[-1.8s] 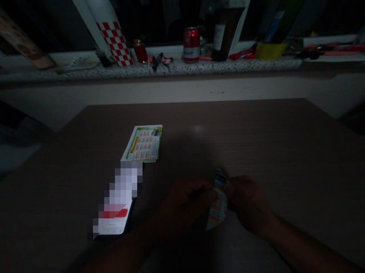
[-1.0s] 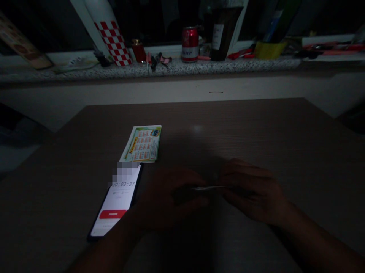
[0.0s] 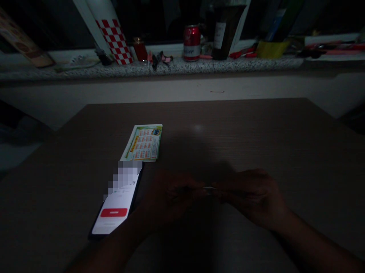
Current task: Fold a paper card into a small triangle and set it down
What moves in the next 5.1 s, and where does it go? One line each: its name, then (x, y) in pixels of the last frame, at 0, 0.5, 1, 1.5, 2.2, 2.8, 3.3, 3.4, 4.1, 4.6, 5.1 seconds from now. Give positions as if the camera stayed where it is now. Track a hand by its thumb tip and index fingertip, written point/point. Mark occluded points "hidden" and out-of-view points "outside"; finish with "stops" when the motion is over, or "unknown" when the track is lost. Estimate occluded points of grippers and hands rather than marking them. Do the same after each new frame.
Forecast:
folded printed paper card: (209, 189) (212, 192) (209, 189) (208, 185) (212, 180) (208, 184) (207, 176) (208, 178) (208, 175) (207, 175) (209, 178)
left hand: (206, 193)/(205, 196) (206, 194)/(206, 202) (205, 189)/(207, 194) (203, 184)/(203, 189) (203, 184)/(202, 181) (208, 186)/(211, 191) (202, 178)/(207, 178) (203, 179)/(207, 178) (200, 178)/(204, 176) (200, 177)/(204, 175) (203, 179)/(207, 180)
right hand: (216, 195)/(211, 192) (216, 199)/(210, 196) (216, 192)/(209, 189) (216, 187)/(213, 187) (222, 180)/(215, 180) (213, 188)/(210, 189) (218, 180)/(208, 174) (220, 180)/(209, 176) (220, 178)/(216, 177) (219, 178)/(216, 175) (219, 179)/(217, 178)

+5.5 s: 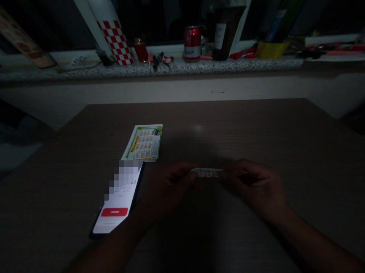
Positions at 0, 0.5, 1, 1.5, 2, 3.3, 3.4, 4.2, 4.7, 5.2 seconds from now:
folded printed paper card: (208, 173) (207, 172) (208, 171) (210, 180) (215, 191) (216, 197) (216, 197) (216, 198) (216, 191) (216, 187)
left hand: (197, 175)/(202, 172) (192, 173)/(199, 169) (193, 174)/(199, 166) (198, 185)/(202, 183) (209, 198)/(215, 196) (206, 200)/(210, 204) (205, 200)/(210, 204) (206, 202)/(212, 206) (202, 195)/(205, 187) (201, 188)/(204, 189)
right hand: (221, 175)/(221, 174) (222, 174)/(222, 173) (224, 175)/(223, 173) (220, 188)/(216, 182) (221, 197)/(222, 198) (224, 200)/(224, 205) (224, 200)/(224, 204) (225, 202)/(225, 207) (233, 194)/(232, 198) (233, 191)/(233, 191)

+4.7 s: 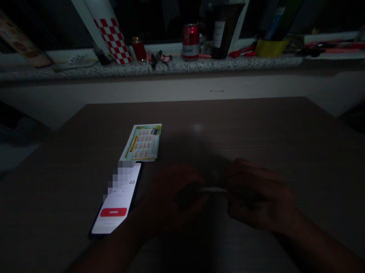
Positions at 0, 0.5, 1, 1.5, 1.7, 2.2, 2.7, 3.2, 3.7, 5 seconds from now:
folded printed paper card: (214, 190) (215, 187) (213, 191) (219, 199) (210, 185) (212, 190) (217, 198) (216, 196) (220, 203) (219, 196)
left hand: (201, 195)/(204, 186) (199, 188)/(202, 188) (205, 196)/(208, 187) (208, 203)/(215, 200) (203, 190)/(208, 189) (206, 194)/(217, 185) (209, 201)/(214, 198) (205, 200)/(207, 201) (209, 208)/(208, 213) (206, 200)/(208, 201)
right hand: (232, 193)/(231, 197) (232, 190)/(231, 190) (230, 192)/(231, 198) (230, 197)/(232, 202) (237, 188)/(236, 191) (223, 179)/(224, 184) (216, 179)/(210, 182) (222, 199)/(221, 201) (220, 205)/(220, 210) (226, 198)/(226, 199)

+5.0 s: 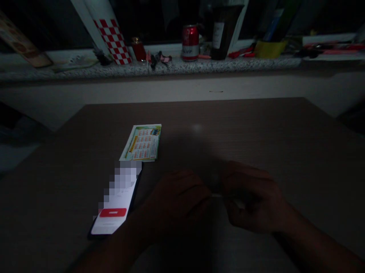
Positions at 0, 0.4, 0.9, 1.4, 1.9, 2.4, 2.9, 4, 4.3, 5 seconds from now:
folded printed paper card: (218, 196) (216, 196) (217, 196) (216, 183) (213, 179) (210, 174) (204, 179) (202, 175) (204, 176) (205, 178)
left hand: (206, 199)/(207, 201) (207, 201)/(208, 202) (203, 200)/(207, 202) (210, 188)/(210, 180) (208, 195)/(210, 175) (207, 188)/(215, 171) (201, 183)/(202, 165) (196, 173)/(202, 167) (200, 175)/(204, 168) (202, 176)/(210, 175)
right hand: (226, 198)/(225, 199) (225, 198)/(223, 200) (227, 196)/(230, 202) (227, 183)/(227, 188) (218, 178)/(220, 185) (216, 182)/(212, 178) (209, 184)/(207, 186) (209, 187)/(203, 178) (208, 186)/(202, 182) (209, 189)/(202, 188)

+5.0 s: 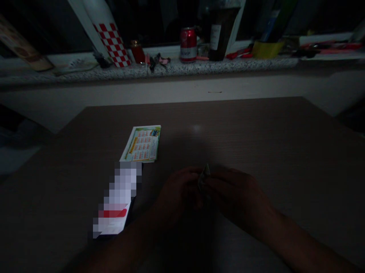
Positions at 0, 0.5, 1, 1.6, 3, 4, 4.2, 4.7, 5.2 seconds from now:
folded printed paper card: (204, 178) (203, 173) (184, 144) (165, 139) stops
green calendar paper card: (141, 144) (141, 144) (141, 144) (142, 145) (141, 145) (210, 184) (209, 185) (212, 185) (213, 187)
left hand: (200, 176)/(209, 174) (191, 170)/(197, 168) (165, 170)/(165, 165) (127, 159)/(124, 155) (109, 146)/(106, 135) (197, 191)/(205, 182) (203, 189)/(212, 180) (204, 190)/(216, 179) (203, 193)/(217, 180)
right hand: (208, 189)/(201, 188) (208, 182)/(198, 178) (181, 151)/(181, 153) (162, 144)/(164, 140) (148, 149)/(147, 150) (227, 175)/(225, 184) (220, 170)/(218, 171) (222, 178)/(221, 176) (220, 182)/(217, 180)

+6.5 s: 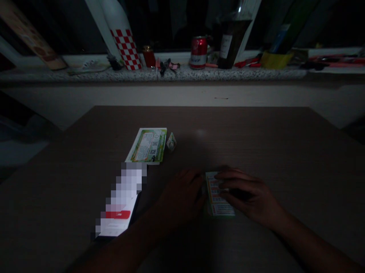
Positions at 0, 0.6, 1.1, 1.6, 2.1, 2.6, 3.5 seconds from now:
left hand: (205, 195)/(208, 184) (201, 190)/(204, 180) (201, 187)/(204, 183) (199, 186)/(199, 179) (199, 186)/(198, 183) stops
right hand: (223, 193)/(219, 190) (218, 196)/(215, 195) (217, 197)/(212, 195) (216, 198)/(209, 194) (216, 198)/(209, 195) (214, 199)/(209, 197) (213, 199)/(208, 198)

